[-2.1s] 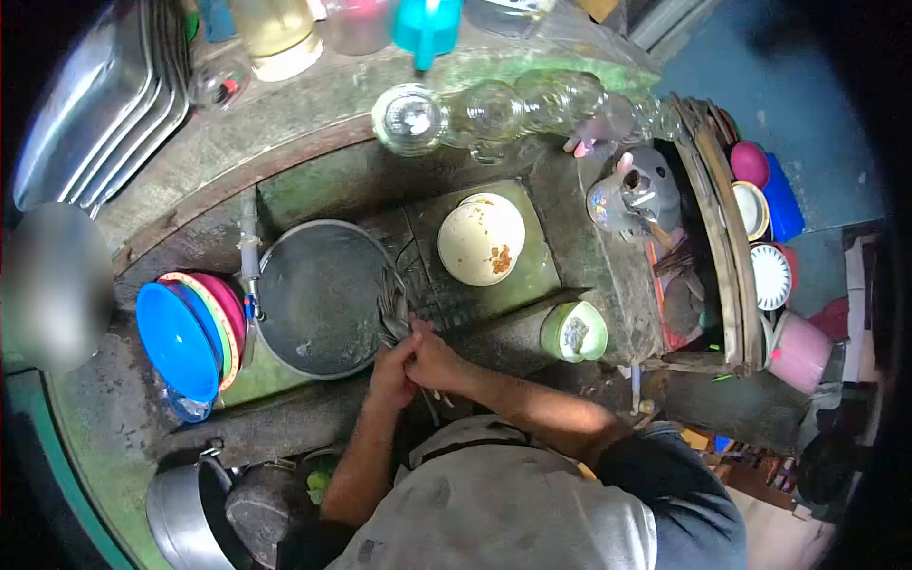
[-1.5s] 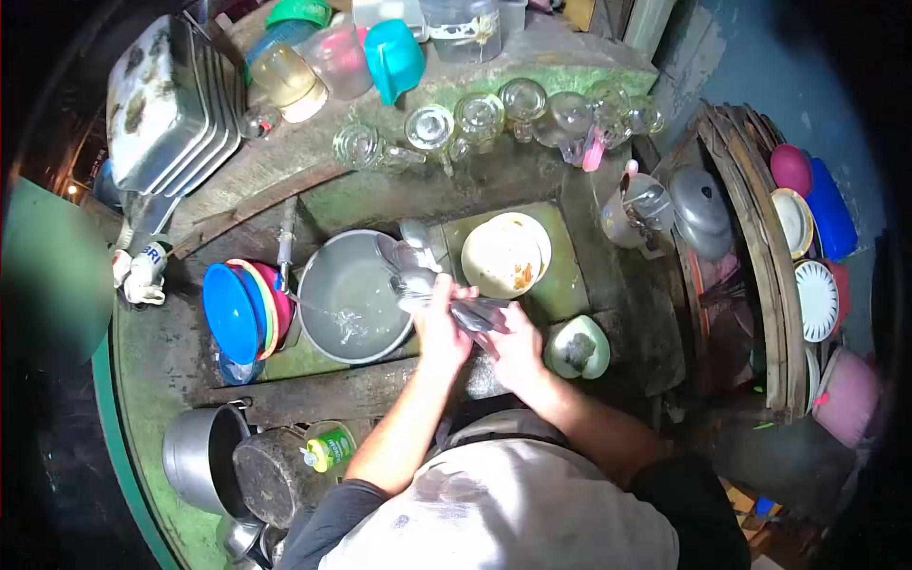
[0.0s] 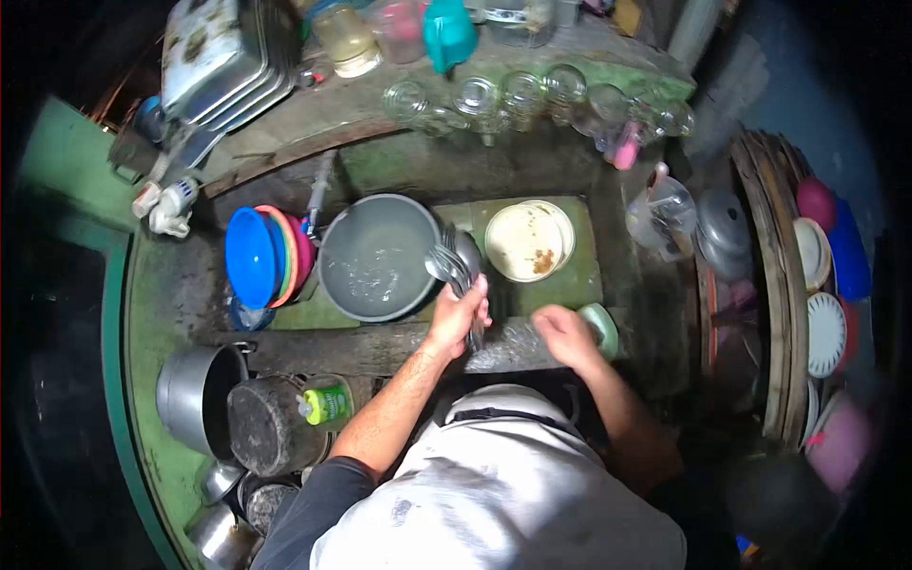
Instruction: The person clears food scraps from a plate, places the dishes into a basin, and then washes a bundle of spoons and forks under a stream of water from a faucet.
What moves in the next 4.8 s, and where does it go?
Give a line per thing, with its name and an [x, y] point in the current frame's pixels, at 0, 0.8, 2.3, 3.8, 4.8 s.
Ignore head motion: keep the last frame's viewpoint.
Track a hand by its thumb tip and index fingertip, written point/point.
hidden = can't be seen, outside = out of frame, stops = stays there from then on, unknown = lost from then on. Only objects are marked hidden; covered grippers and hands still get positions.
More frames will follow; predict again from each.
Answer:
bundle of metal spoons and forks: [459, 279] [361, 258] [466, 286] [408, 286] [333, 293]
green scouring pad: hidden [585, 334] [617, 319] [438, 254] [368, 246]
left hand: [482, 280]/[481, 290] [372, 250]/[377, 255] [482, 301]/[479, 293] [439, 308]/[441, 313] [365, 306]/[366, 304]
right hand: [539, 317]/[538, 320] [574, 350]/[586, 333] [606, 310]/[606, 310] [432, 251]/[439, 242] [364, 220]/[348, 222]

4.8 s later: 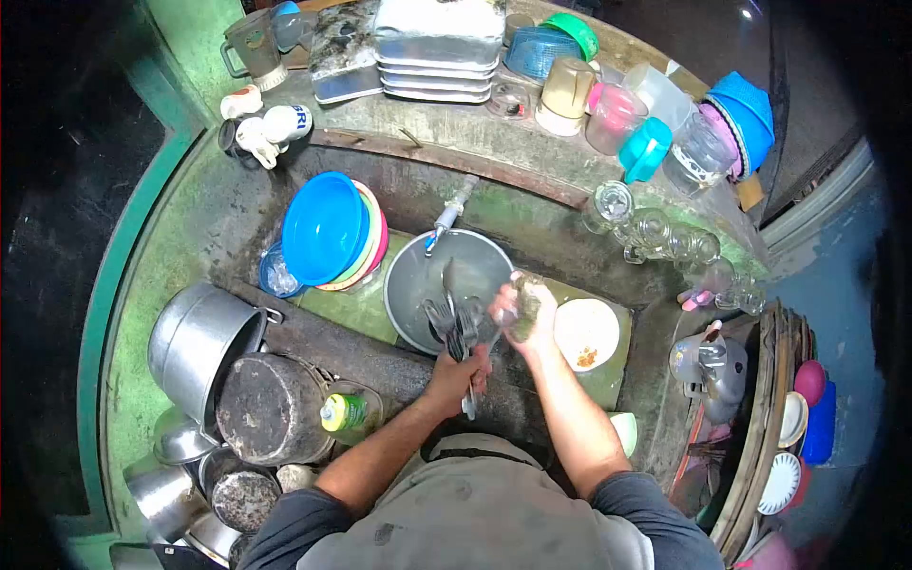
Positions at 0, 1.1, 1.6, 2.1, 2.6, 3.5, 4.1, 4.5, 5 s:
bundle of metal spoons and forks: [457, 332] [420, 332] [435, 333] [451, 341] [455, 347] [385, 304] [435, 337] [449, 337] [439, 339]
green scouring pad: [523, 309] [450, 330] [482, 319] [531, 289] [519, 291] [483, 356] [489, 308] [487, 325] [507, 334]
left hand: [489, 360]/[488, 357] [439, 346]/[437, 357] [458, 353]/[459, 359] [474, 363]/[474, 361] [479, 369]/[482, 371] [411, 310]/[412, 307] [458, 358]/[456, 361] [471, 354]/[467, 371] [447, 351]/[455, 362]
right hand: [527, 282]/[507, 274] [438, 312]/[441, 301] [483, 289]/[478, 285] [535, 271]/[535, 269] [522, 275]/[531, 270] [470, 358]/[472, 353] [474, 305]/[472, 300] [484, 301]/[481, 297] [509, 313]/[502, 301]

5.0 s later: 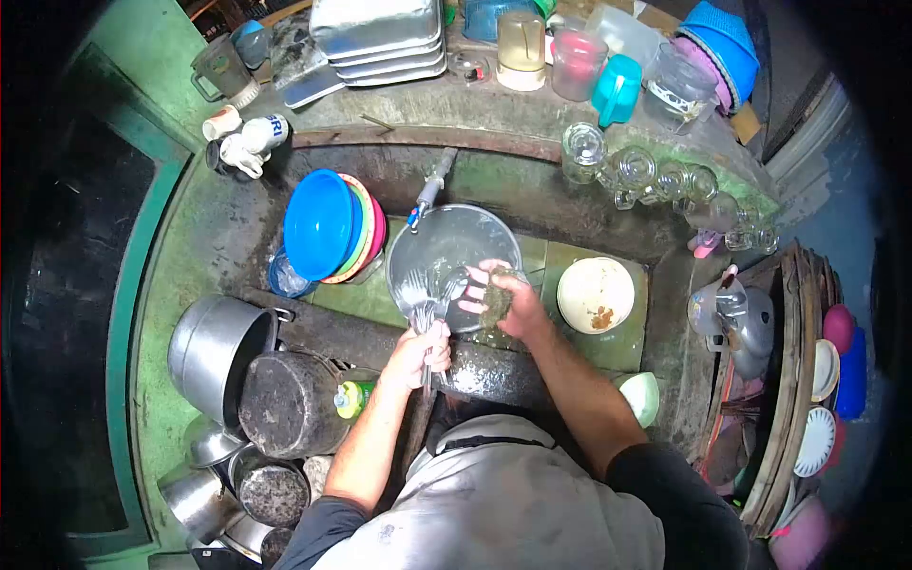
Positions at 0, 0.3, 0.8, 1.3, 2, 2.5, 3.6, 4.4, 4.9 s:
bundle of metal spoons and forks: [426, 312] [432, 306] [406, 355] [418, 352] [407, 339] [443, 350] [389, 332] [356, 402] [377, 361]
green scouring pad: [496, 299] [493, 254] [531, 265] [450, 315] [452, 326] [505, 318] hidden hidden hidden
left hand: [435, 323]/[445, 333] [448, 319]/[457, 324] [423, 376]/[430, 380] [437, 365]/[440, 382] [426, 352]/[432, 361] [461, 359]/[467, 370] [407, 335]/[416, 340] [374, 401]/[383, 404] [396, 365]/[407, 370]
right hand: [495, 276]/[487, 266] [478, 252]/[477, 248] [520, 246]/[520, 246] [437, 304]/[446, 295] [450, 293]/[438, 298] [486, 318]/[486, 312] [624, 366]/[639, 364] [481, 287]/[482, 289] [494, 276]/[489, 274]

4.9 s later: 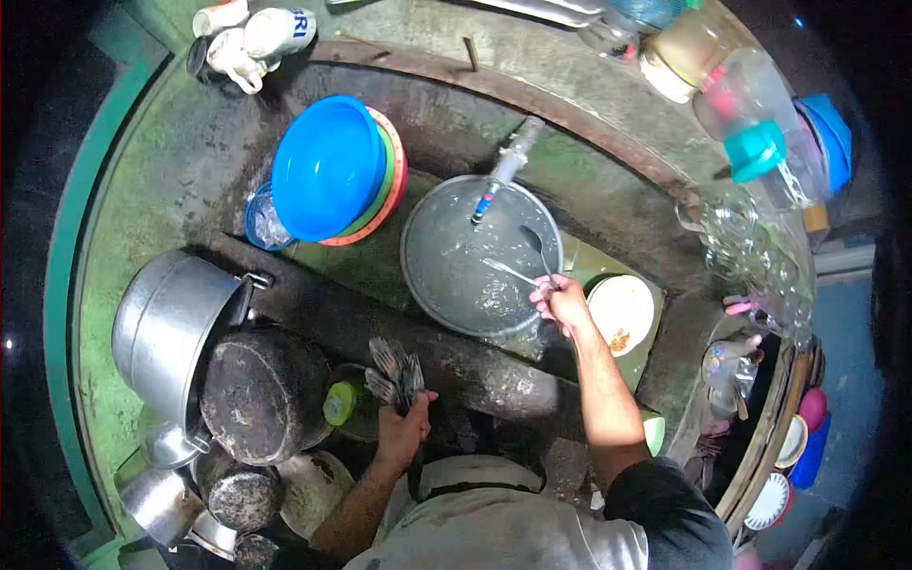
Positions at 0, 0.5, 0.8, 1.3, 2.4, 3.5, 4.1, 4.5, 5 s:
bundle of metal spoons and forks: [396, 382] [373, 408] [351, 394] [340, 417] [349, 425] [351, 413] [357, 390] [378, 370] [537, 369]
left hand: [422, 393]/[433, 398] [400, 417]/[412, 418] [374, 406]/[389, 410] [358, 424]/[368, 425] [372, 428]/[385, 433] [375, 421]/[388, 425] [376, 403]/[393, 410] [402, 385]/[415, 389] [546, 397]/[545, 393]
right hand: [544, 288]/[537, 283] [543, 294]/[532, 279] [531, 269]/[532, 277] [470, 247]/[478, 237] [488, 224]/[476, 237] [474, 276]/[458, 270] [470, 239]/[466, 255] [477, 277]/[479, 251] [621, 435]/[635, 421]

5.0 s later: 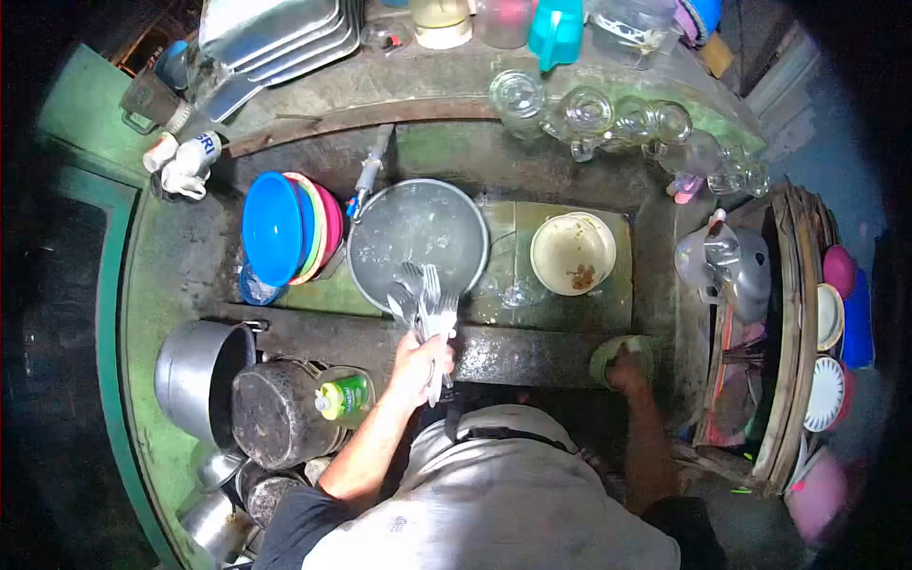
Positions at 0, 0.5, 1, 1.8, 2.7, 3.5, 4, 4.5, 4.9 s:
bundle of metal spoons and forks: [426, 313] [464, 302] [458, 295] [378, 295] [374, 298] [359, 305] [376, 304] stops
green scouring pad: [618, 366] [667, 380] [503, 274] [370, 264] [366, 287] [386, 272] [388, 296] [363, 317] [374, 283]
left hand: [443, 335]/[446, 333] [488, 317]/[485, 316] [484, 315]/[483, 325] [408, 309]/[409, 329] [399, 309]/[407, 318] [392, 319]/[399, 324] [401, 314]/[404, 321] [397, 309]/[398, 316] [407, 317]/[409, 322]
right hand: [608, 368]/[621, 350] [654, 358]/[656, 358] [491, 244]/[506, 239] [397, 237]/[411, 225] [396, 265]/[399, 265] [416, 233]/[414, 235] [417, 263]/[418, 261] [393, 266]/[394, 266] [395, 265]/[410, 250]

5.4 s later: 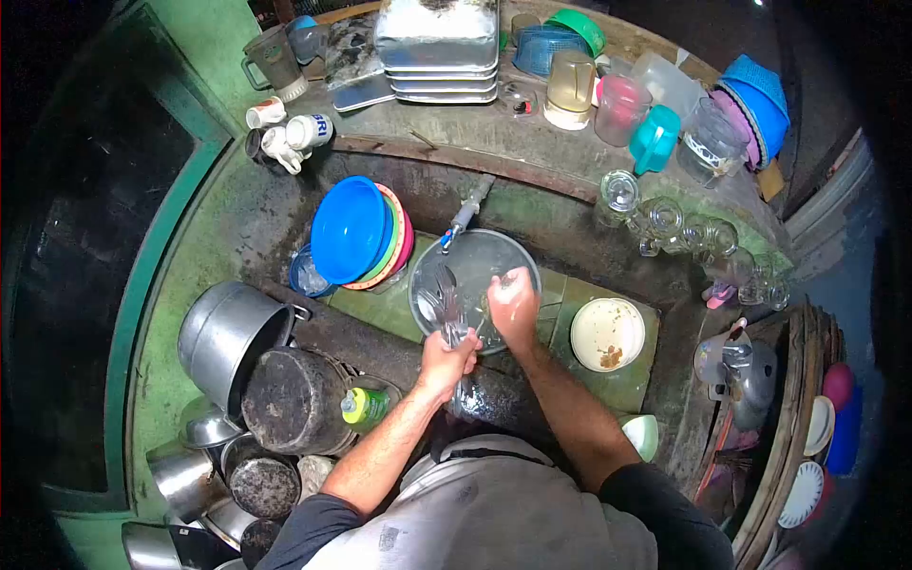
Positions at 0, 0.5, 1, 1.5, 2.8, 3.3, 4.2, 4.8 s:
green scouring pad: [502, 291] [523, 297] [496, 283] [482, 310] [489, 287] [493, 284] [497, 297] [493, 263]
left hand: [477, 336]/[476, 338] [475, 342]/[476, 339] [460, 328]/[466, 329] [468, 337]/[473, 337] [477, 335]/[478, 340] [473, 332]/[476, 336] [458, 332]/[467, 340] [457, 323]/[463, 325]
right hand: [486, 280]/[501, 279] [515, 262]/[511, 281] [492, 264]/[484, 269] [469, 304]/[477, 301] [481, 277]/[493, 275] [484, 275]/[495, 273] [487, 286]/[488, 290] [493, 250]/[503, 244]

